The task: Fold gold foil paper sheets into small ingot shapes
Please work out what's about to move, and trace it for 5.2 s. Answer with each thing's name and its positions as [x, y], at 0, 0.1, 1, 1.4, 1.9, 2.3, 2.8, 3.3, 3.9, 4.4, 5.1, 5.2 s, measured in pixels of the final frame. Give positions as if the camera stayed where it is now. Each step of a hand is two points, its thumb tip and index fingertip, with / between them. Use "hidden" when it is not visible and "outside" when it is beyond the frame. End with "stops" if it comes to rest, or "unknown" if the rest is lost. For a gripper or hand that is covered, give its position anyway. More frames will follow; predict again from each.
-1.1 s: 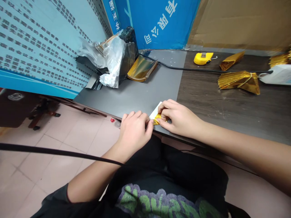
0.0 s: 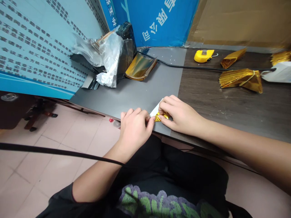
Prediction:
gold foil sheet with white backing: [158, 113] [158, 113] [156, 116] [156, 115] [157, 114] [158, 112] [160, 112] [161, 113] [159, 117] stops
left hand: [152, 117]/[146, 125] [152, 117]/[146, 125] [146, 120]/[141, 129] [149, 121]/[150, 118] [154, 127]/[155, 120] [157, 128]/[159, 121] [158, 128]/[160, 120] [157, 130]/[160, 122] [155, 133]/[158, 131] [157, 130]/[157, 130] [156, 126]/[155, 128] [156, 126]/[155, 128]
right hand: [160, 115]/[163, 117] [160, 116]/[162, 117] [160, 116]/[161, 119] [160, 116]/[160, 118] [160, 116]/[160, 118] [161, 116]/[162, 119] [171, 124]/[161, 121] [170, 127]/[166, 125] [161, 126]/[163, 124] [162, 127]/[162, 129] [161, 130]/[161, 128] [161, 129]/[161, 128]

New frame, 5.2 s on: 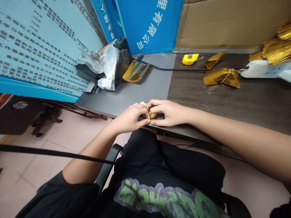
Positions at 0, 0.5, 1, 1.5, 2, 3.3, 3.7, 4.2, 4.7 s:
gold foil sheet with white backing: [150, 114] [150, 114] [148, 114] [148, 114] [150, 114] [158, 110] [163, 102] [164, 107] [162, 109]
left hand: [149, 121]/[148, 122] [148, 121]/[147, 119] [147, 120]/[145, 117] [141, 116]/[144, 112] [144, 124]/[145, 112] [153, 114]/[149, 115] [163, 102]/[161, 104] [160, 114]/[160, 118] [160, 116]/[159, 120]
right hand: [152, 122]/[152, 121] [151, 122]/[153, 122] [150, 122]/[154, 122] [152, 122]/[156, 121] [158, 122]/[159, 120] [166, 92]/[166, 94] [166, 110]/[163, 105] [157, 122]/[167, 126] [158, 119]/[167, 127]

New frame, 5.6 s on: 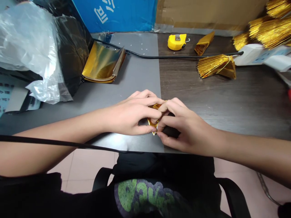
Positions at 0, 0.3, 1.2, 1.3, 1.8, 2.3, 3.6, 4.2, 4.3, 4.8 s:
gold foil sheet with white backing: [155, 120] [154, 121] [154, 123] [155, 123] [156, 123] [156, 123] [157, 119] [157, 121] [158, 122] [157, 147]
left hand: [156, 129]/[151, 128] [157, 129]/[152, 128] [155, 132]/[156, 130] [155, 133]/[156, 130] [155, 132]/[153, 129] [156, 132]/[154, 129] [148, 132]/[146, 126] [145, 137]/[149, 134] [144, 142]/[147, 135] [141, 156]/[142, 155]
right hand: [160, 130]/[161, 135] [160, 131]/[160, 133] [160, 131]/[161, 133] [160, 131]/[161, 132] [160, 127]/[161, 128] [159, 127]/[161, 127] [170, 114]/[169, 110] [174, 119]/[162, 120] [176, 126]/[163, 125] [177, 162]/[169, 154]

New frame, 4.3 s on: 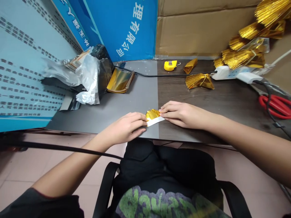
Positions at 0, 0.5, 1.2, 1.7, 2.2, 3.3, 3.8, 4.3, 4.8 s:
gold foil sheet with white backing: [154, 117] [153, 133] [154, 133] [154, 133] [154, 133] [153, 130] stops
left hand: [145, 130]/[147, 126] [143, 140]/[143, 139] [141, 139]/[143, 139] [141, 139]/[143, 140] [141, 139]/[143, 141] [142, 133]/[140, 135] [143, 131]/[138, 136] stops
right hand: [166, 119]/[158, 120] [166, 142]/[162, 138] [167, 140]/[163, 140] [167, 141]/[164, 141] [170, 140]/[164, 142] [165, 135]/[166, 136] [165, 134]/[166, 136] [165, 133]/[166, 136] [163, 133]/[166, 136]

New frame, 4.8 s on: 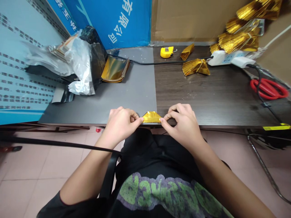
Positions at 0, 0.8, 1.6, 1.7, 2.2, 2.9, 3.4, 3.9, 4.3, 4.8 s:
gold foil sheet with white backing: [151, 117] [151, 117] [153, 118] [150, 117] [147, 118] [148, 120] [150, 120] [150, 122] [149, 123] [149, 108]
left hand: [142, 119]/[138, 124] [142, 119]/[137, 123] [142, 119]/[137, 123] [142, 119]/[137, 122] [138, 119]/[140, 116] [139, 125]/[144, 121] [140, 124]/[144, 122] [139, 128]/[143, 124] [136, 127]/[143, 123] [134, 108]/[138, 110]
right hand: [161, 119]/[164, 122] [164, 117]/[166, 122] [169, 119]/[167, 117] [154, 129]/[152, 116] [153, 130]/[148, 118] [156, 125]/[151, 122] [159, 124]/[155, 124] [164, 126]/[157, 126] [165, 130]/[156, 126] [165, 107]/[159, 108]

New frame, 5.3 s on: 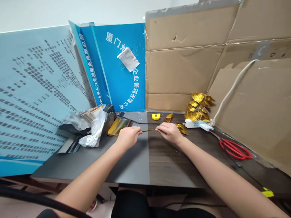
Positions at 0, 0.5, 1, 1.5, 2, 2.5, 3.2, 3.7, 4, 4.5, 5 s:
gold foil sheet with white backing: [149, 130] [154, 127] [153, 129] [152, 132] [153, 136] [153, 138] [151, 136] [151, 135] [151, 135] [152, 135] hidden
banded bundle of folded gold ingots: [181, 128] [181, 128] [181, 128] [173, 127] [171, 129] [163, 135] [160, 134] stops
left hand: [141, 132]/[140, 136] [154, 127]/[149, 125] [154, 131]/[149, 132] [153, 134]/[152, 136] [153, 138]/[152, 139] [154, 141]/[154, 141] [153, 139]/[152, 139] [152, 137]/[151, 137] [153, 136]/[152, 137] stops
right hand: [156, 129]/[156, 131] [161, 128]/[158, 128] [156, 130]/[156, 131] [164, 126]/[163, 122] [169, 134]/[167, 126] [161, 141]/[156, 128] [160, 139]/[155, 128] [159, 139]/[154, 128] stops

